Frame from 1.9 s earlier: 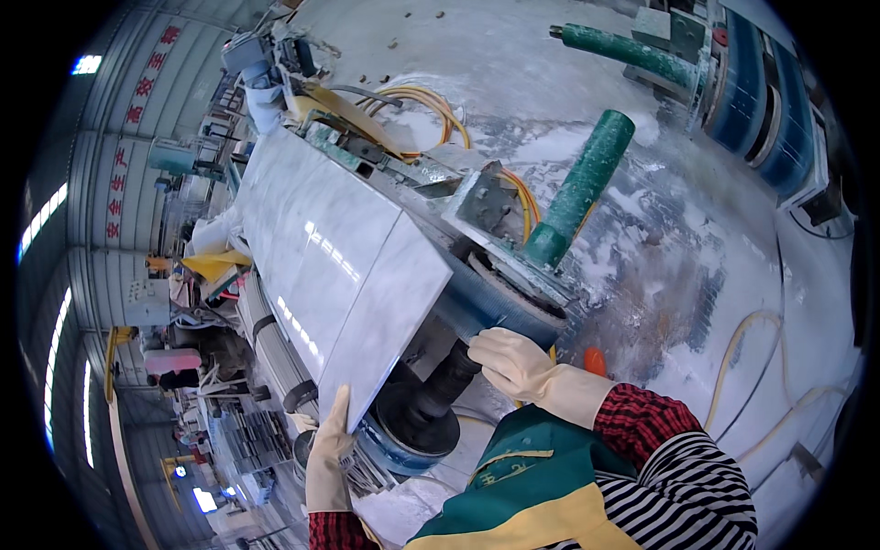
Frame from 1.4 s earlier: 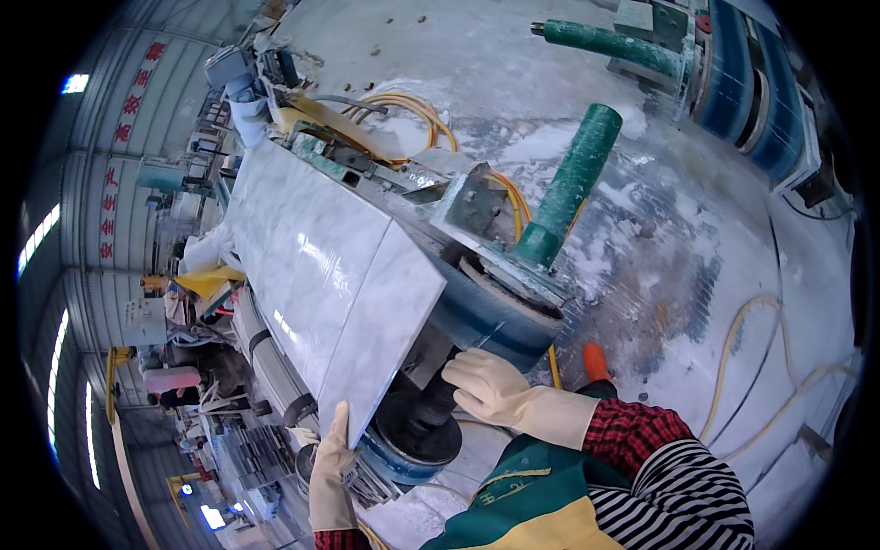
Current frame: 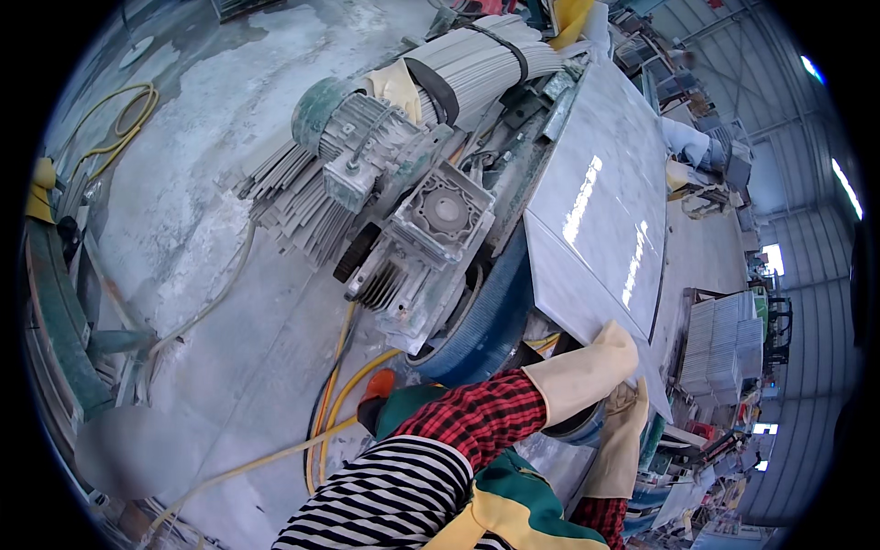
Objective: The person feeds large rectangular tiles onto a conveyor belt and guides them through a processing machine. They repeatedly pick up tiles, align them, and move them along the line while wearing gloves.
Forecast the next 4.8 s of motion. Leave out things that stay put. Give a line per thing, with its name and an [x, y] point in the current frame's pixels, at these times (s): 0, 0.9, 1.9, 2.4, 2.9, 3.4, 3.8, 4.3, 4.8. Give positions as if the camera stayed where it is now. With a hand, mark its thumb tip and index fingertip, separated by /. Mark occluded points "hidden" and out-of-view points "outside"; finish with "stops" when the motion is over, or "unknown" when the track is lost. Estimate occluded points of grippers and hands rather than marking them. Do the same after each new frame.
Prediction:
light grey marble tile: [594, 313] [544, 364] [587, 422] [619, 499] [598, 511] [602, 515] [622, 516] [638, 516] [636, 514]
left hand: [618, 355]/[617, 358] [488, 418]/[516, 409] [601, 352]/[582, 331] [632, 465]/[619, 451] [614, 472]/[597, 462] [613, 478]/[600, 471] [639, 490]/[628, 483] [632, 508]/[640, 506] [624, 507]/[629, 511]
right hand: [642, 379]/[629, 376] [533, 434]/[523, 427] [544, 455]/[519, 461] [607, 525]/[602, 520] [581, 543]/[578, 537] [564, 546]/[549, 542] [583, 543]/[560, 546] [593, 539]/[584, 533] [590, 535]/[585, 524]

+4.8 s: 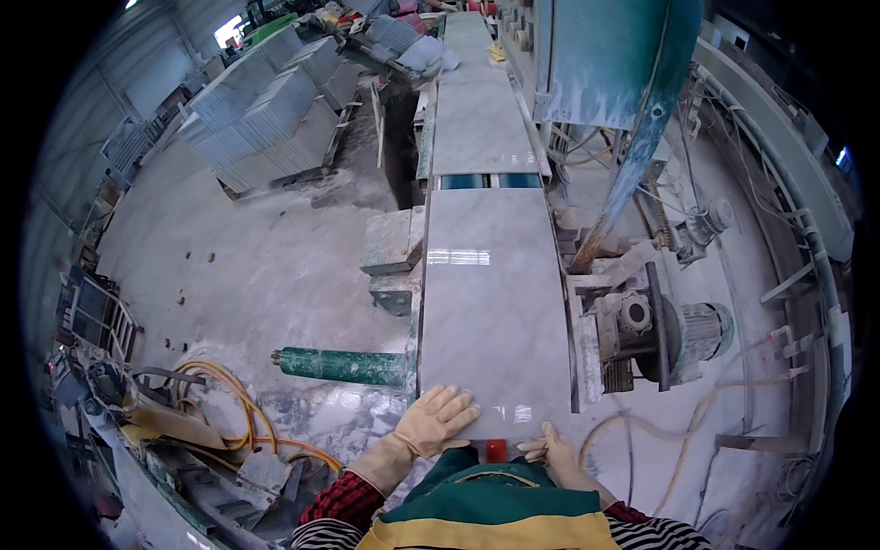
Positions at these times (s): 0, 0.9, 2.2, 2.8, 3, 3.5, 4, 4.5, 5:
light grey marble tile: [492, 302] [493, 270] hidden hidden hidden hidden hidden hidden hidden
left hand: [466, 442]/[475, 409] [467, 403]/[478, 371] outside outside outside outside outside outside outside
right hand: [548, 421]/[526, 442] [553, 381]/[532, 407] [386, 421]/[391, 430] outside outside outside outside outside outside

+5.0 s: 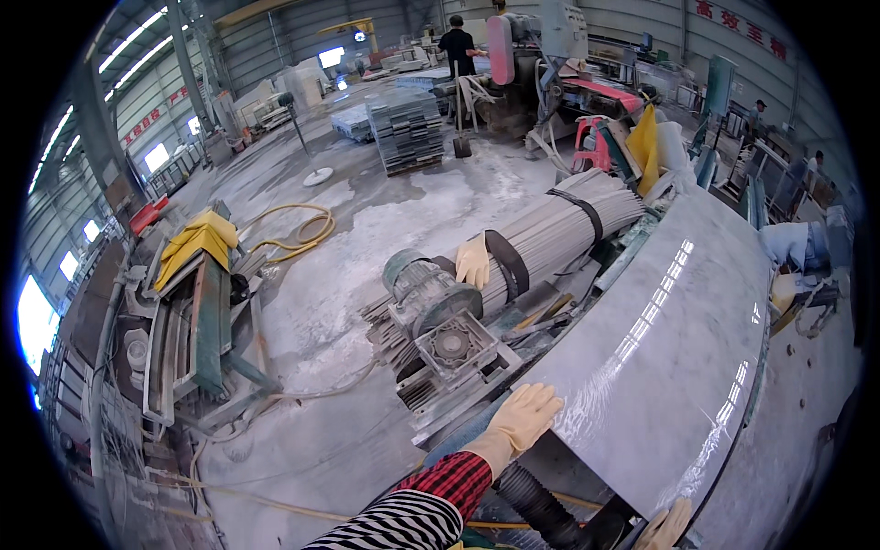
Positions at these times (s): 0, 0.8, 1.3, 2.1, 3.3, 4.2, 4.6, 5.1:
light grey marble tile: [626, 417] [615, 422] [614, 423] [615, 424] [606, 432] stops
left hand: [548, 422]/[560, 402] [542, 424]/[553, 405] [539, 424]/[551, 406] [537, 426]/[547, 410] [531, 431]/[542, 412] [527, 435]/[538, 416] stops
right hand: [664, 510]/[682, 496] [663, 513]/[677, 498] [661, 515]/[676, 500] [659, 517]/[674, 502] [656, 522]/[670, 507] [652, 525]/[666, 513] stops

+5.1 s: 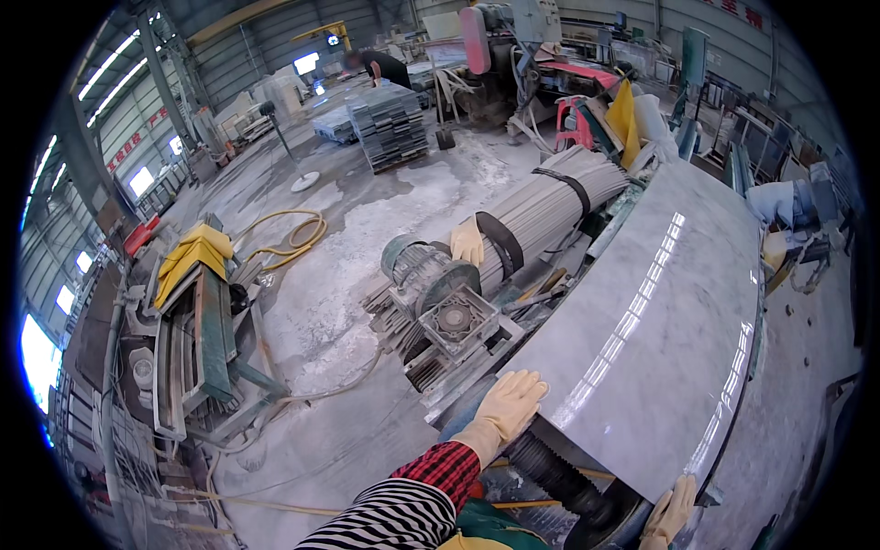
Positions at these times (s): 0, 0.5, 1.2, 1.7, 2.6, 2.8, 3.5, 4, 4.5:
light grey marble tile: [612, 399] [608, 402] [607, 403] [608, 405] [603, 409] [604, 410] [601, 414] stops
right hand: [670, 492]/[683, 477] [669, 495]/[683, 481] [667, 495]/[680, 481] [665, 499]/[680, 484] [661, 501]/[675, 486] [660, 502]/[674, 487] [657, 506]/[672, 491] [655, 508]/[671, 492] [655, 511]/[668, 497]

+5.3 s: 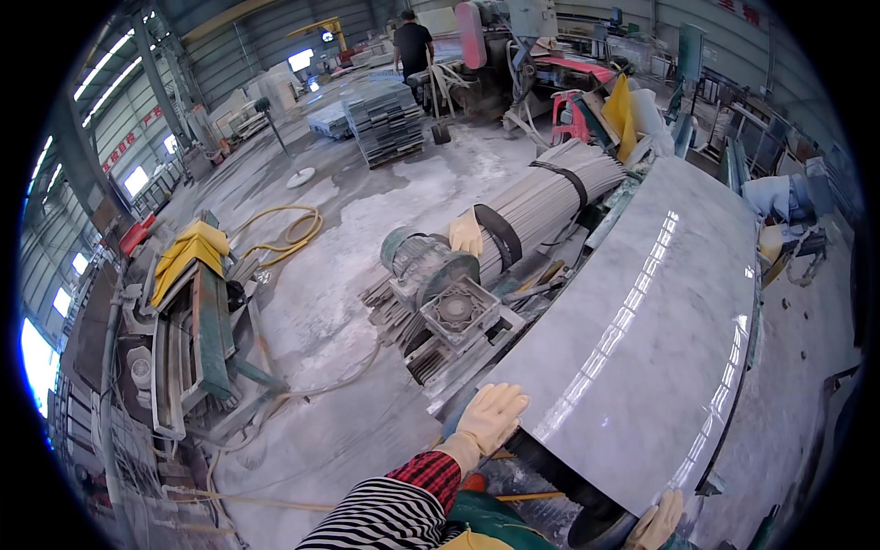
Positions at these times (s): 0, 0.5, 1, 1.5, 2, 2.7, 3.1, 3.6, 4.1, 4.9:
light grey marble tile: [597, 410] [601, 411] [616, 417] [624, 448] [650, 388] [652, 428] [616, 420] [625, 403] [587, 405] [560, 462]
left hand: [515, 420]/[526, 400] [516, 421]/[526, 400] [542, 459]/[572, 433] [541, 429]/[580, 420] [538, 375]/[591, 372] [545, 397]/[598, 398] [583, 450]/[606, 438] [485, 444]/[502, 431] [472, 369]/[508, 383] [504, 423]/[524, 394]
right hand: [655, 505]/[669, 489] [655, 509]/[670, 495] [643, 514]/[659, 501] [607, 541]/[626, 531] [597, 540]/[619, 530] [590, 505]/[613, 483] [621, 464]/[601, 471] [671, 478]/[656, 486] [666, 480]/[651, 487] [543, 544]/[533, 542]

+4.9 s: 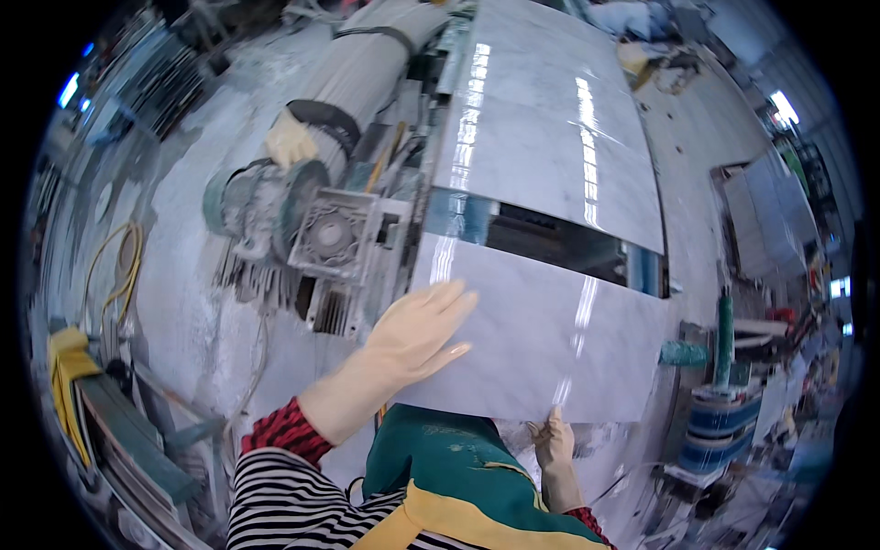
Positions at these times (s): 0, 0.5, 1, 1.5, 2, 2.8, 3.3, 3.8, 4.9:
light grey marble tile: [533, 334] [537, 355] [669, 377] [690, 437] [691, 440] [721, 430] [742, 429] stops
left hand: [469, 337]/[472, 294] [511, 284]/[483, 268] [647, 314]/[624, 302] [693, 396]/[675, 385] [689, 396]/[666, 386] [723, 394]/[715, 388] [708, 431]/[721, 428] [714, 430]/[725, 428] [718, 426]/[730, 427]
right hand: [558, 409]/[545, 411] [534, 409]/[513, 420] [646, 421]/[635, 418] [694, 462]/[685, 463] [660, 496]/[652, 486] [688, 472]/[679, 470] [710, 460]/[712, 463] [715, 447]/[718, 449] [718, 446]/[724, 445]

